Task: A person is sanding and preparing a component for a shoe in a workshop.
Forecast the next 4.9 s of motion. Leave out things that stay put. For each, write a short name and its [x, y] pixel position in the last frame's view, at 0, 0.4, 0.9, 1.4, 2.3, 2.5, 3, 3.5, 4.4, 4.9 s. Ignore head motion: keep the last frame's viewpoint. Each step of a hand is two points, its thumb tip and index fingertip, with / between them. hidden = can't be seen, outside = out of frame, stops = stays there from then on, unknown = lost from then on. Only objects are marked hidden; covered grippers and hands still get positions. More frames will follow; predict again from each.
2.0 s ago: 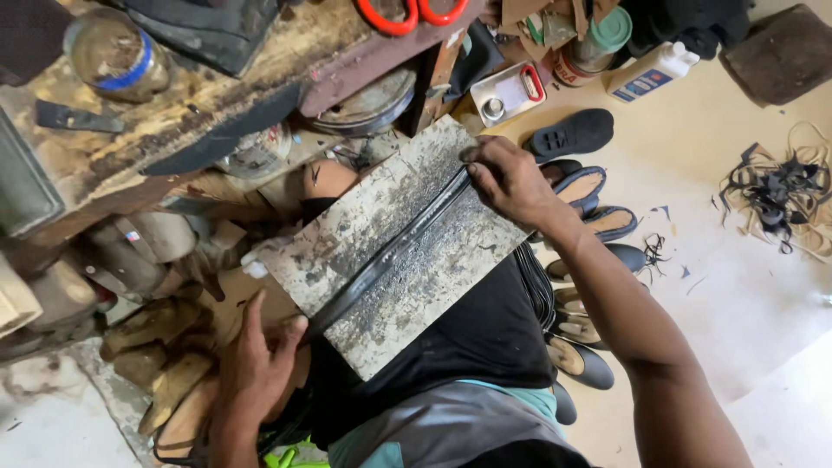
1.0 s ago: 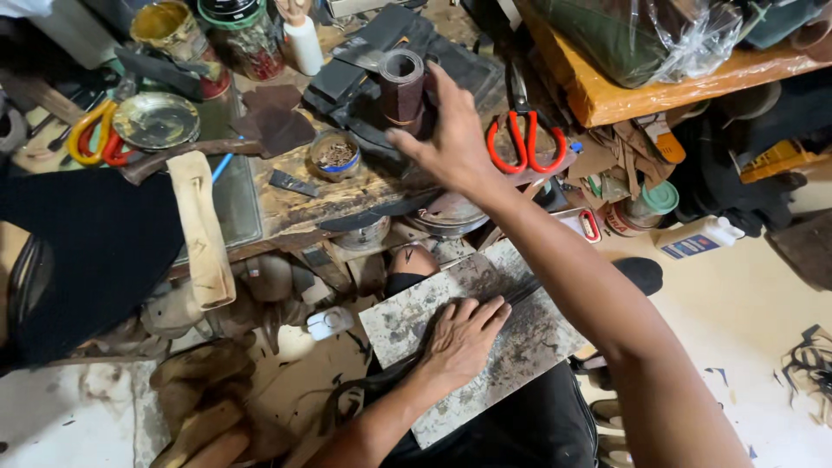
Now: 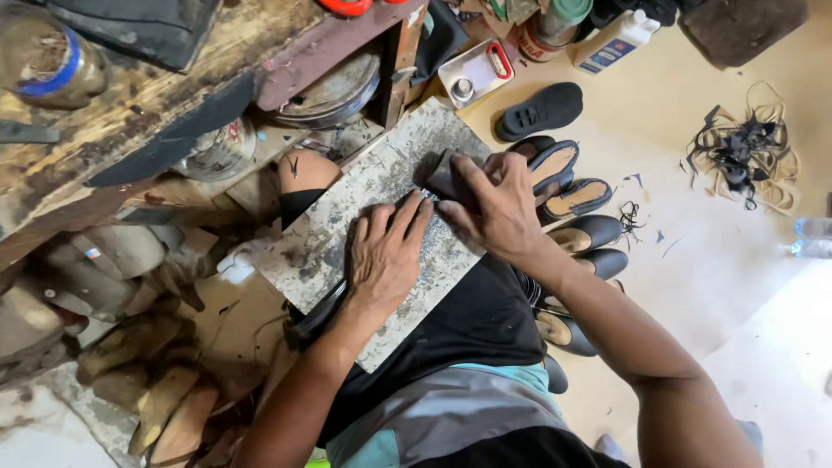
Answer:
bundle of black rubber strips: [341, 291] [342, 290] [345, 285] [350, 278] [354, 278] [352, 281] [398, 241] [392, 254] [405, 231] [398, 240]
maroon sandpaper roll: [455, 179] [458, 178] [450, 174] [459, 164] [484, 158] [462, 192] [474, 154] [439, 195] [441, 180] [452, 146]
left hand: [408, 236]/[429, 206] [407, 230]/[431, 205] [416, 218]/[431, 208] [420, 210]/[431, 205] [424, 213]/[432, 206] [424, 215]/[431, 207] [380, 266]/[388, 245] [380, 281]/[383, 269] [403, 252]/[401, 238] [391, 270]/[389, 258]
right hand: [449, 200]/[460, 154] [456, 198]/[463, 156] [458, 190]/[462, 155] [466, 180]/[469, 147] [478, 191]/[474, 167] [469, 204]/[465, 183] [474, 173]/[478, 138] [447, 203]/[438, 182] [441, 215]/[438, 180] [460, 171]/[465, 122]

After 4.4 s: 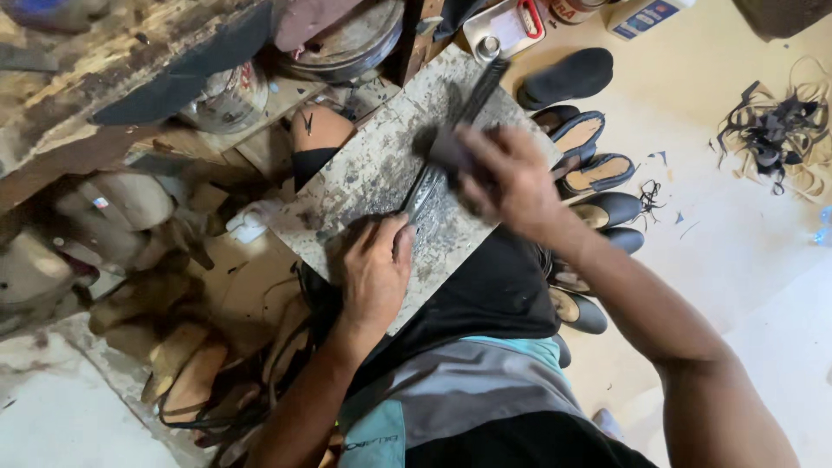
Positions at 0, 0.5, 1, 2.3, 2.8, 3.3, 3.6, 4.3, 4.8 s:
bundle of black rubber strips: [413, 205] [406, 215] [404, 218] [423, 176] [413, 218] [414, 207] [421, 204] [420, 205] [435, 166]
maroon sandpaper roll: [455, 152] [469, 114] [440, 162] [413, 221] [480, 125] [441, 186] [483, 132] [455, 161] [411, 243]
left hand: [411, 228]/[409, 213] [398, 247]/[396, 234] [399, 243]/[397, 237] [389, 246]/[394, 235] [376, 270]/[379, 247] [382, 250]/[395, 230] [368, 286]/[372, 260] [393, 279]/[388, 266] [391, 276]/[387, 266]
right hand: [452, 190]/[451, 153] [476, 143]/[485, 88] [450, 192]/[440, 158] [433, 226]/[421, 198] [481, 150]/[492, 93] [444, 218]/[443, 174] [477, 152]/[487, 110] [452, 200]/[451, 167] [429, 235]/[428, 201]

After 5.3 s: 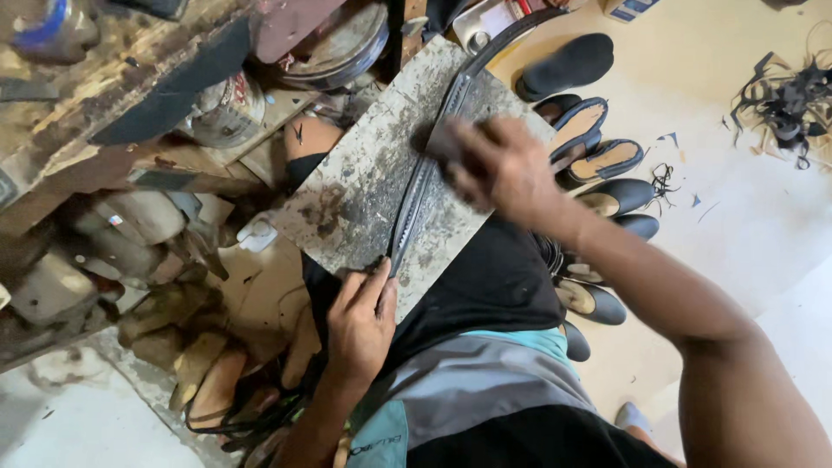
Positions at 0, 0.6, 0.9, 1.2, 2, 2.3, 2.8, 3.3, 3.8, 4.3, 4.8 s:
bundle of black rubber strips: [424, 175] [426, 154] [426, 125] [421, 132] [422, 155] [415, 156] [421, 151] [432, 109] [439, 98] [435, 114] [435, 91]
maroon sandpaper roll: [450, 144] [512, 73] [415, 182] [400, 218] [450, 118] [434, 124] [450, 116] [412, 184] [431, 136] [394, 195] [392, 204]
left hand: [390, 278]/[387, 260] [397, 232]/[389, 213] [399, 232]/[388, 216] [385, 238]/[380, 230] [389, 240]/[380, 226] [387, 236]/[379, 222] [375, 252]/[370, 238] [387, 241]/[375, 229] [362, 266]/[364, 250] [357, 283]/[358, 263] [376, 238]/[373, 219]
right hand: [450, 175]/[447, 145] [493, 107]/[519, 49] [423, 201]/[412, 165] [414, 221]/[402, 186] [440, 165]/[439, 117] [435, 164]/[433, 119] [443, 156]/[443, 107] [425, 206]/[414, 174] [427, 181]/[422, 138] [407, 211]/[402, 170] [406, 217]/[396, 176]

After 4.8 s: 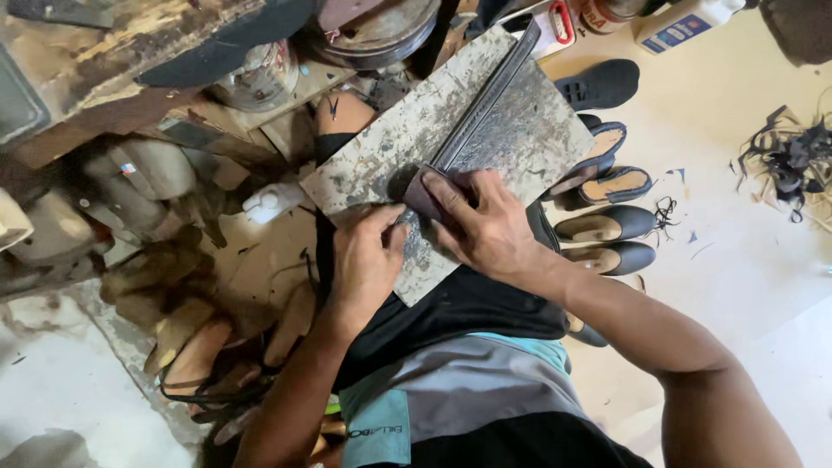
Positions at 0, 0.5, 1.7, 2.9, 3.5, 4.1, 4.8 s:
bundle of black rubber strips: [491, 94] [497, 92] [477, 119] [488, 106] [490, 108] [495, 105] [483, 117]
maroon sandpaper roll: [432, 196] [477, 139] [416, 230] [422, 236] [403, 232] [396, 259] [412, 229]
left hand: [408, 227]/[407, 209] [405, 238]/[401, 231] [406, 287]/[393, 256] [445, 182]/[463, 166] [459, 196]/[472, 164] [445, 199]/[470, 167] [396, 275]/[394, 255]
right hand: [443, 210]/[440, 169] [475, 177]/[476, 138] [429, 242]/[419, 206] [428, 257]/[414, 218] [408, 252]/[394, 220] [416, 283]/[387, 256] [421, 249]/[412, 202]

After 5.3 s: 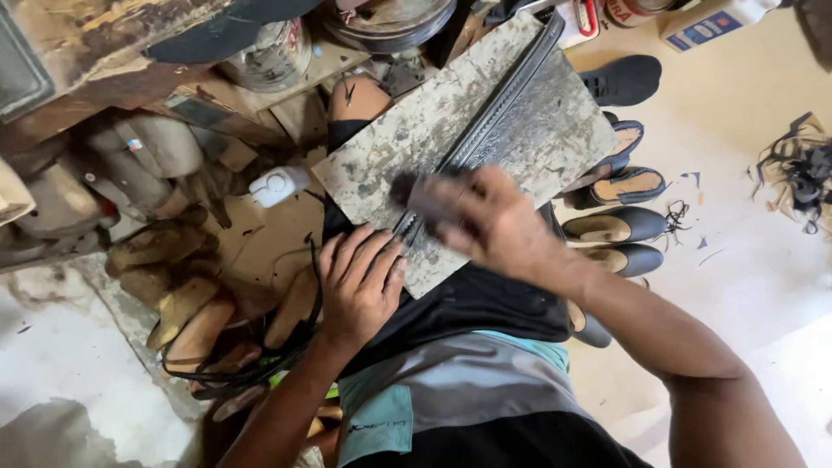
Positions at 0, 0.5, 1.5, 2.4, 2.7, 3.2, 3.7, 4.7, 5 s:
bundle of black rubber strips: [510, 88] [505, 94] [464, 146] [383, 283] [394, 233] [450, 165] [456, 182] [453, 183] [435, 196]
maroon sandpaper roll: [434, 200] [430, 209] [555, 214] [545, 257] [469, 187] [644, 87] [510, 117] [472, 158] [513, 100]
left hand: [405, 259]/[402, 242] [452, 151]/[473, 143] [471, 151]/[465, 116] [264, 329]/[267, 309] [376, 311]/[389, 294] [448, 188]/[463, 160] [461, 197]/[460, 178] [459, 192]/[464, 187] [430, 221]/[445, 202]
right hand: [448, 220]/[440, 189] [432, 230]/[427, 192] [529, 251]/[533, 218] [575, 283]/[531, 242] [497, 208]/[491, 193] [590, 134]/[640, 61] [502, 147]/[523, 95] [486, 165]/[496, 121] [505, 126]/[526, 76]

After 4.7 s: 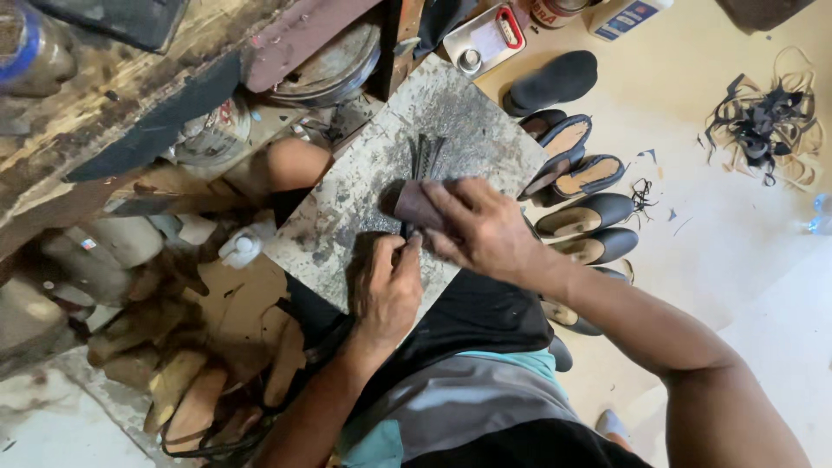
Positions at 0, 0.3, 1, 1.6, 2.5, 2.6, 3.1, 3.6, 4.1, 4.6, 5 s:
bundle of black rubber strips: [407, 234] [394, 248] [389, 266] [401, 232] [377, 266] [373, 272] [393, 235] [395, 236] [396, 239] [403, 211] [390, 233]
maroon sandpaper roll: [421, 205] [450, 142] [448, 127] [451, 125] [423, 184] [391, 246] [446, 133] [460, 103] [426, 155] [429, 173] [410, 205]
left hand: [414, 242]/[419, 235] [394, 272]/[404, 251] [383, 300]/[396, 273] [401, 240]/[397, 233] [361, 293]/[359, 282] [362, 289]/[361, 283] [385, 253]/[380, 247] [386, 273]/[378, 257] [383, 280]/[383, 266] [397, 241]/[387, 223] [380, 273]/[373, 258]
right hand: [436, 210]/[437, 167] [449, 166]/[458, 119] [442, 153]/[451, 100] [443, 157]/[457, 110] [429, 200]/[437, 157] [407, 253]/[400, 214] [442, 185]/[445, 141] [463, 132]/[476, 80] [445, 167]/[449, 124] [439, 195]/[446, 148] [420, 234]/[417, 198]

